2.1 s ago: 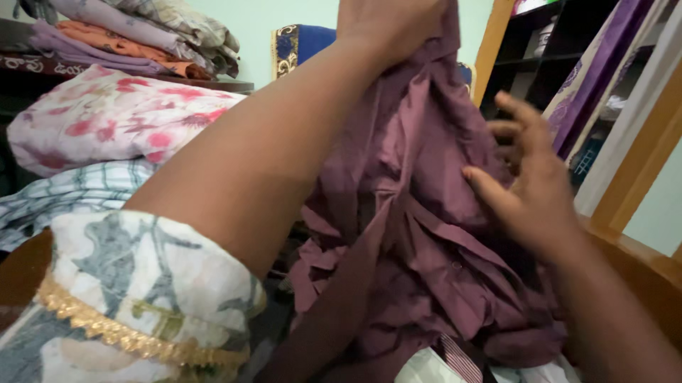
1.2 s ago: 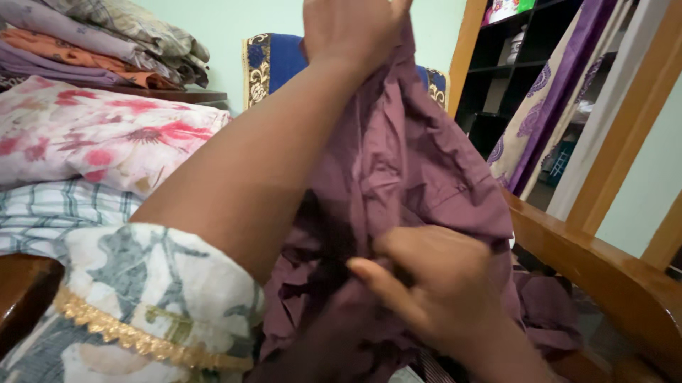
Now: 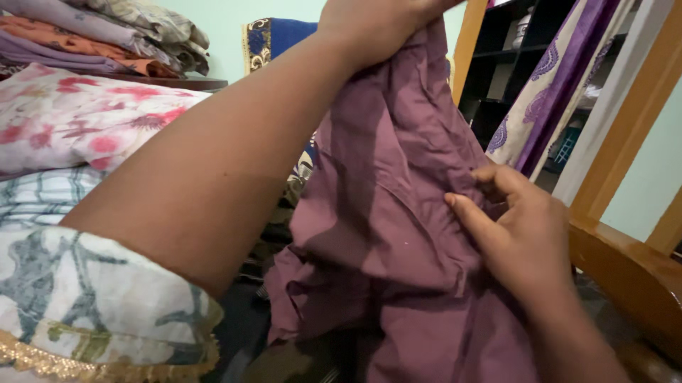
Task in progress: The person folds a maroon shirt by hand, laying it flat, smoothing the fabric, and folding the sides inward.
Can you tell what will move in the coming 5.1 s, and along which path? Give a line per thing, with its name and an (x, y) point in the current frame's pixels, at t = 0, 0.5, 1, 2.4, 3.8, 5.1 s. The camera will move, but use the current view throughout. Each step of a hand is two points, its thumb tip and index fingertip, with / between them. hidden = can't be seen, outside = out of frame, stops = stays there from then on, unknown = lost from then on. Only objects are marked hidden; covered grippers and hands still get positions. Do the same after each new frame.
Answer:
maroon shirt: (400, 218) (406, 239) (408, 244) (407, 263) (381, 219) (376, 210)
left hand: (453, 2)/outside (442, 104)/(431, 85) (406, 136)/(404, 106) (385, 160)/(389, 139) (320, 93)/(321, 87) (340, 77)/(339, 74)
right hand: (450, 203)/(473, 182) (465, 203)/(481, 197) (471, 206)/(476, 209) (443, 202)/(476, 150) (434, 188)/(427, 168) (434, 187)/(438, 177)

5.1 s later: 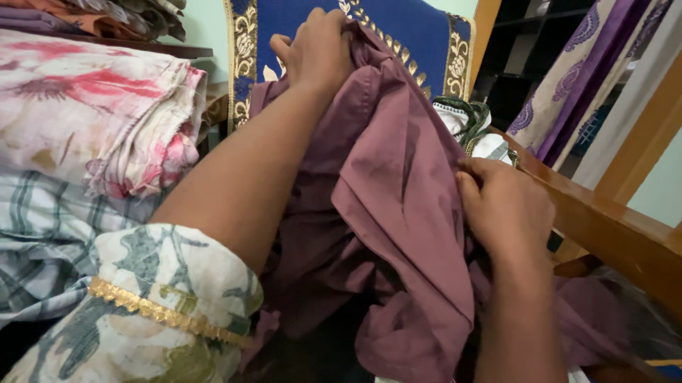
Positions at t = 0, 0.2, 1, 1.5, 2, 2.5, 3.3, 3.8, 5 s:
maroon shirt: (384, 202) (380, 201) (371, 190) (357, 194) (400, 200) (404, 207) (423, 231) (415, 225) (440, 231)
left hand: (343, 34)/(342, 30) (339, 29)/(339, 27) (333, 4)/outside (322, 14)/(320, 12) (319, 57)/(321, 47) (339, 79)/(342, 86) (424, 224)/(403, 220) (449, 164)/(449, 115) (555, 178)/(528, 170)
right hand: (459, 177)/(463, 164) (469, 187)/(464, 165) (425, 177)/(438, 162) (431, 222)/(440, 219) (531, 174)/(537, 179) (557, 170)/(571, 165) (570, 172)/(571, 164) (575, 165)/(578, 157) (549, 164)/(548, 152)

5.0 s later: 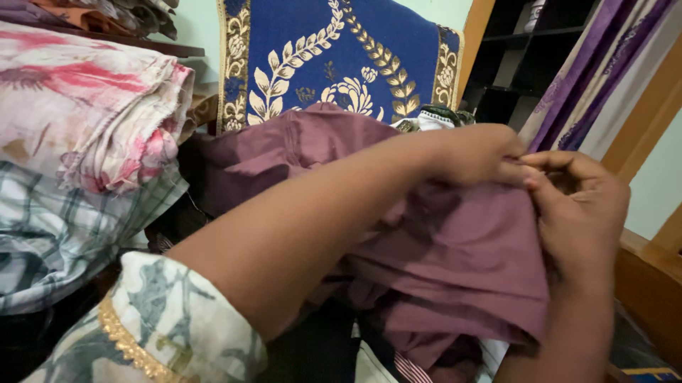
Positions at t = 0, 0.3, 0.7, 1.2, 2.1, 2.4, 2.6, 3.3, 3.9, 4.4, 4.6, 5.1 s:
maroon shirt: (421, 239) (406, 228) (391, 224) (381, 230) (378, 224) (380, 204) (382, 204) (363, 218) (359, 213) (364, 226) (373, 231) (404, 236)
left hand: (535, 186)/(509, 178) (487, 135)/(476, 134) (472, 116)/(461, 127) (459, 111)/(422, 122) (431, 94)/(398, 101) (398, 55)/(374, 70) (392, 48)/(365, 65) (385, 70)/(346, 81) (376, 69)/(348, 81) (342, 139)/(335, 130) (355, 119)/(348, 118) (493, 212)/(471, 179)
right hand: (529, 172)/(528, 160) (537, 161)/(539, 153) (456, 172)/(452, 153) (439, 159)/(434, 138) (472, 209)/(471, 191) (502, 176)/(500, 180) (539, 197)/(527, 169) (497, 239)/(488, 218) (551, 216)/(551, 204) (530, 207)/(541, 205) (533, 202)/(544, 196) (545, 191)/(546, 187)

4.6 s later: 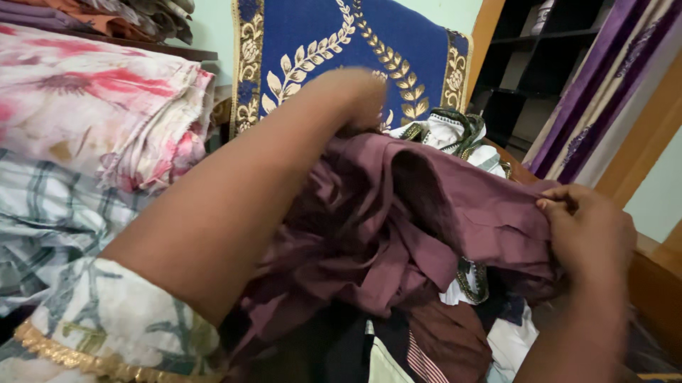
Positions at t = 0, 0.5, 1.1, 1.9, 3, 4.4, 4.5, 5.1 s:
maroon shirt: (384, 229) (415, 233) (361, 220) (361, 217) (369, 218) (377, 228) (376, 227) (388, 218)
left hand: (368, 120)/(361, 119) (502, 210)/(481, 178) (397, 172)/(377, 153) (404, 162)/(384, 160) (418, 176)/(390, 165) (451, 187)/(459, 154) (445, 186)/(443, 161) (424, 135)/(419, 130)
right hand: (542, 202)/(552, 196) (553, 190)/(554, 186) (483, 246)/(480, 218) (492, 203)/(490, 187) (514, 201)/(517, 195) (475, 182)/(483, 150) (475, 182)/(480, 151) (580, 187)/(599, 168)

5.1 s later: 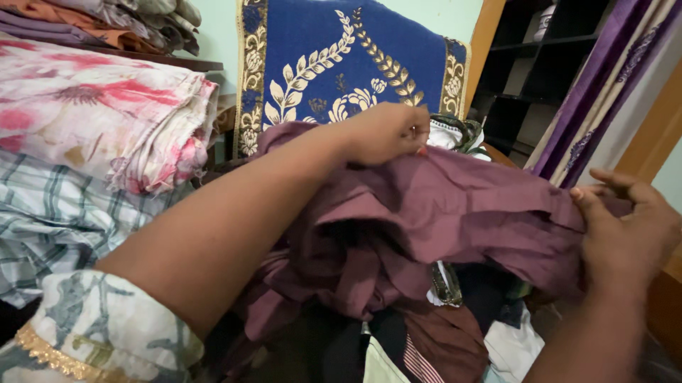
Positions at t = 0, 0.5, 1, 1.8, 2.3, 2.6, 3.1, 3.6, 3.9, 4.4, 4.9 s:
maroon shirt: (389, 223) (396, 222) (390, 232) (403, 225) (399, 231) (392, 252) (391, 241) (390, 232) (392, 227) (411, 203) (396, 226)
left hand: (424, 143)/(420, 138) (435, 162)/(422, 140) (488, 164)/(483, 157) (429, 128)/(442, 125) (436, 147)/(429, 135) (479, 166)/(481, 159) (465, 180)/(463, 159) (362, 165)/(363, 139) (346, 133)/(353, 121) (376, 64)/(384, 52) (428, 186)/(406, 126)
right hand: (577, 195)/(596, 177) (564, 179)/(582, 160) (478, 172)/(504, 132) (597, 201)/(616, 184) (573, 182)/(595, 165) (497, 199)/(505, 153) (502, 191)/(507, 182) (535, 176)/(548, 170) (578, 184)/(587, 176) (632, 137)/(646, 132) (587, 92)/(584, 80)

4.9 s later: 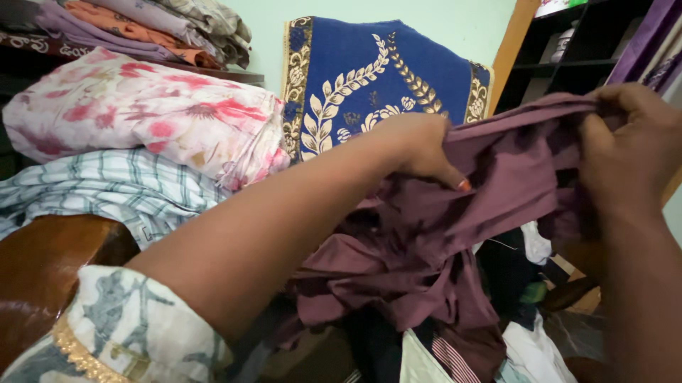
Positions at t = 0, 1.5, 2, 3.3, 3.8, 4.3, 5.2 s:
maroon shirt: (426, 223) (361, 179) (432, 186) (370, 214) (392, 238) (377, 238) (381, 236)
left hand: (457, 191)/(439, 140) outside/(314, 5) outside/(303, 25) (338, 61)/(317, 65) (433, 121)/(439, 117) (357, 176)/(355, 173) (346, 179)/(333, 183)
right hand: (596, 119)/(593, 109) (414, 274)/(416, 241) (584, 209)/(591, 183) (419, 272)/(415, 243) (361, 295)/(359, 280) (364, 299)/(359, 282) (450, 152)/(453, 150)

